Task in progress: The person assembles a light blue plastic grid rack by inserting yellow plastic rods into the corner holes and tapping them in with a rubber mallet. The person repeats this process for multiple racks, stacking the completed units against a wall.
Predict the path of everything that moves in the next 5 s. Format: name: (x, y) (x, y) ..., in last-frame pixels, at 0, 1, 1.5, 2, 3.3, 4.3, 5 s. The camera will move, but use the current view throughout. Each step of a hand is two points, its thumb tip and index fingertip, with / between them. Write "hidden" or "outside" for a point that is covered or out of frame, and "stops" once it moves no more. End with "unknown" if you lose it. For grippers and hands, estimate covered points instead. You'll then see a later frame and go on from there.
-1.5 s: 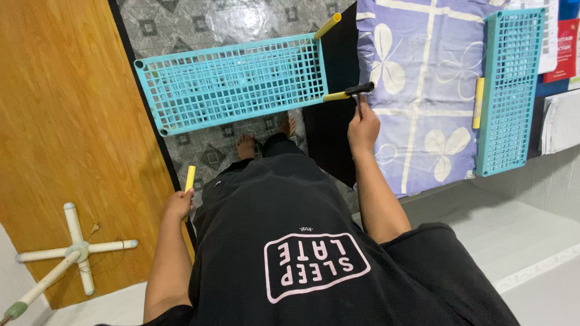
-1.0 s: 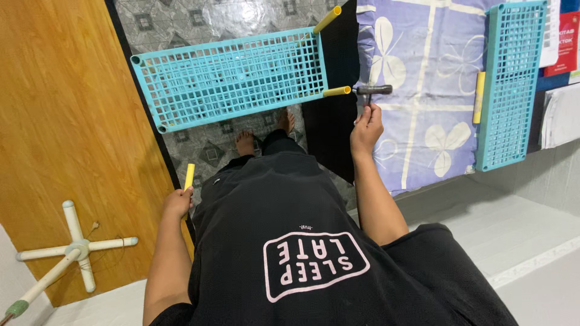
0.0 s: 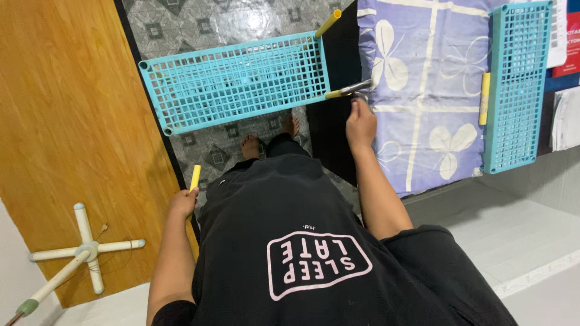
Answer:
small black mallet: (354, 90) (346, 15) (347, 1) (341, 5) (354, 55) (294, 161) (290, 175)
yellow plastic rod: (195, 181) (209, 181) (219, 153) (224, 152) (203, 141) (126, 91) (124, 72)
left hand: (199, 188)/(197, 200) (215, 182)/(217, 195) (225, 160)/(225, 173) (228, 160)/(227, 174) (205, 146)/(206, 155) (123, 100)/(118, 91) (128, 63)/(130, 65)
right hand: (354, 104)/(353, 100) (351, 26)/(350, 28) (352, 15)/(352, 16) (347, 18)/(349, 19) (359, 68)/(358, 68) (292, 161)/(296, 162) (292, 176)/(298, 178)

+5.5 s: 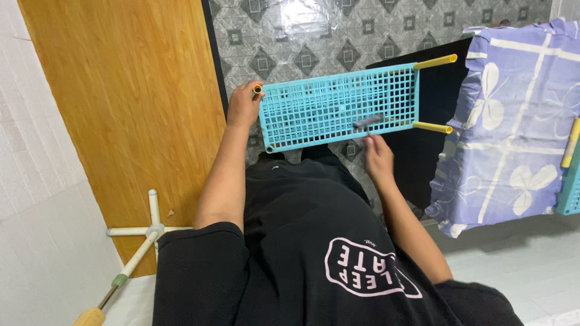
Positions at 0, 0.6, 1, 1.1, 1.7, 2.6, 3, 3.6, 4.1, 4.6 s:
small black mallet: (368, 124) (266, 82) (265, 89) (263, 77) (269, 76) (268, 89) (270, 87) (261, 83) stops
left hand: (265, 93)/(261, 82) (258, 93)/(259, 81) (258, 93)/(260, 83) (258, 95)/(257, 82) (260, 91)/(257, 80) (257, 103)/(260, 86) (255, 97)/(259, 82) (253, 95)/(258, 79) (258, 91)/(260, 84) (261, 90)/(258, 77)
right hand: (370, 141)/(365, 142) (275, 100)/(275, 99) (275, 102)/(280, 103) (276, 97)/(277, 97) (273, 91)/(272, 89) (274, 100)/(273, 98) (276, 101)/(278, 102) (274, 101)/(277, 102) (270, 103)/(276, 104) (269, 99)/(276, 102)

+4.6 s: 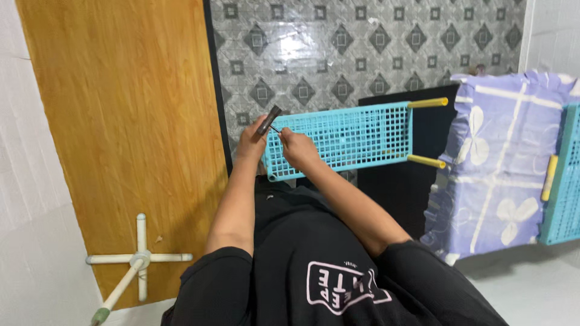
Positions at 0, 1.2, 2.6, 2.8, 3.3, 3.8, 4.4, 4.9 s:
small black mallet: (270, 123) (389, 253) outside (577, 254) (543, 193) (549, 202) (556, 193) (431, 220)
yellow plastic rod: (550, 177) (550, 177) (550, 177) (550, 177) (554, 172) (539, 173) (540, 161) (397, 214)
left hand: (270, 125)/(268, 113) (351, 198)/(345, 190) (354, 181)/(348, 174) (344, 190)/(336, 184) (357, 202)/(350, 198) (345, 214)/(338, 212) (386, 196)/(380, 188) (421, 241)/(432, 230)
right hand: (280, 136)/(285, 138) (391, 260)/(389, 260) outside outside (544, 193)/(553, 189) (548, 196)/(556, 192) (551, 184)/(536, 182) (411, 233)/(405, 236)

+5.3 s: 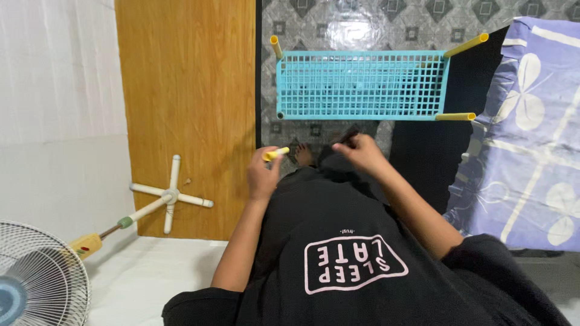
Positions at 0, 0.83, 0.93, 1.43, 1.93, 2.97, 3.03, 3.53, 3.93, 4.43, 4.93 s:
small black mallet: (348, 139) (400, 162) (403, 153) (373, 128) (333, 111) (276, 116) (277, 117) (279, 121) (276, 118) stops
yellow plastic rod: (276, 154) (267, 111) (272, 111) (279, 111) (282, 113) hidden hidden (272, 114) stops
left hand: (280, 156)/(277, 149) (269, 117)/(265, 113) (274, 118)/(270, 114) (284, 119)/(279, 111) (282, 120)/(280, 112) (274, 125)/(279, 111) (272, 126)/(279, 111) (271, 122)/(280, 111) stops
right hand: (338, 149)/(343, 151) (401, 166)/(404, 164) (407, 158)/(409, 156) (381, 133)/(379, 139) (340, 129)/(336, 131) (287, 129)/(293, 131) (288, 130)/(294, 133) (290, 135)/(295, 136) (284, 128)/(285, 127) (284, 126)/(285, 124) (287, 126)/(290, 127)

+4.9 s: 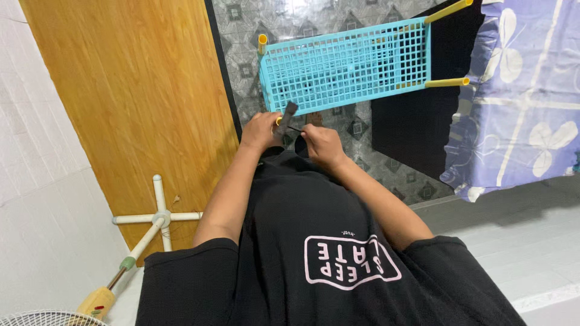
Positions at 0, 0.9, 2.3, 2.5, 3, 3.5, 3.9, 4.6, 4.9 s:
small black mallet: (287, 122) (282, 124) (319, 69) (418, 86) (477, 84) (472, 85) (499, 44) (466, 16) (449, 50)
left hand: (277, 127)/(282, 114) (275, 128)/(283, 119) (292, 122)/(285, 111) (288, 119)/(285, 113) (269, 118)/(268, 114) (270, 119)/(268, 116) (271, 117)/(269, 114) (281, 111)/(280, 109) (284, 114)/(282, 111)
right hand: (302, 132)/(304, 133) (299, 137)/(306, 139) (331, 90)/(332, 95) (421, 106)/(416, 109) (477, 104)/(469, 109) (475, 106)/(469, 112) (501, 70)/(492, 74) (470, 35)/(461, 43) (395, 135)/(394, 133)

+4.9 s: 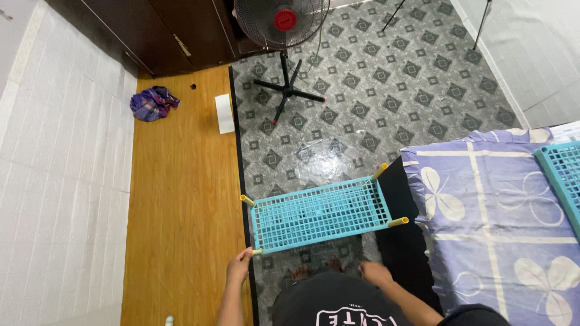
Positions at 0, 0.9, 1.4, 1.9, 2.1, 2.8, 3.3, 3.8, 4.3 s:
small black mallet: (382, 197) (366, 267) (447, 224) (507, 249) (490, 254) (493, 255) (497, 263) stops
yellow plastic rod: (256, 252) (257, 258) (269, 256) hidden hidden hidden hidden hidden (297, 256)
light blue grid shelf panel: (564, 181) (564, 181) (564, 181) (564, 181) (564, 181) (564, 181) (564, 181) outside outside
left hand: (252, 247)/(253, 245) (253, 248)/(253, 249) (252, 248)/(248, 256) (293, 246)/(286, 245) (320, 260)/(313, 258) (354, 257)/(350, 253) (351, 259)/(345, 256) (353, 272)/(348, 267) (357, 274)/(351, 271)
right hand: (358, 269)/(359, 267) (378, 270)/(378, 274) (465, 244)/(458, 246) (504, 268)/(499, 269) (489, 273)/(489, 278) (497, 274)/(495, 276) (498, 271)/(500, 281) outside outside

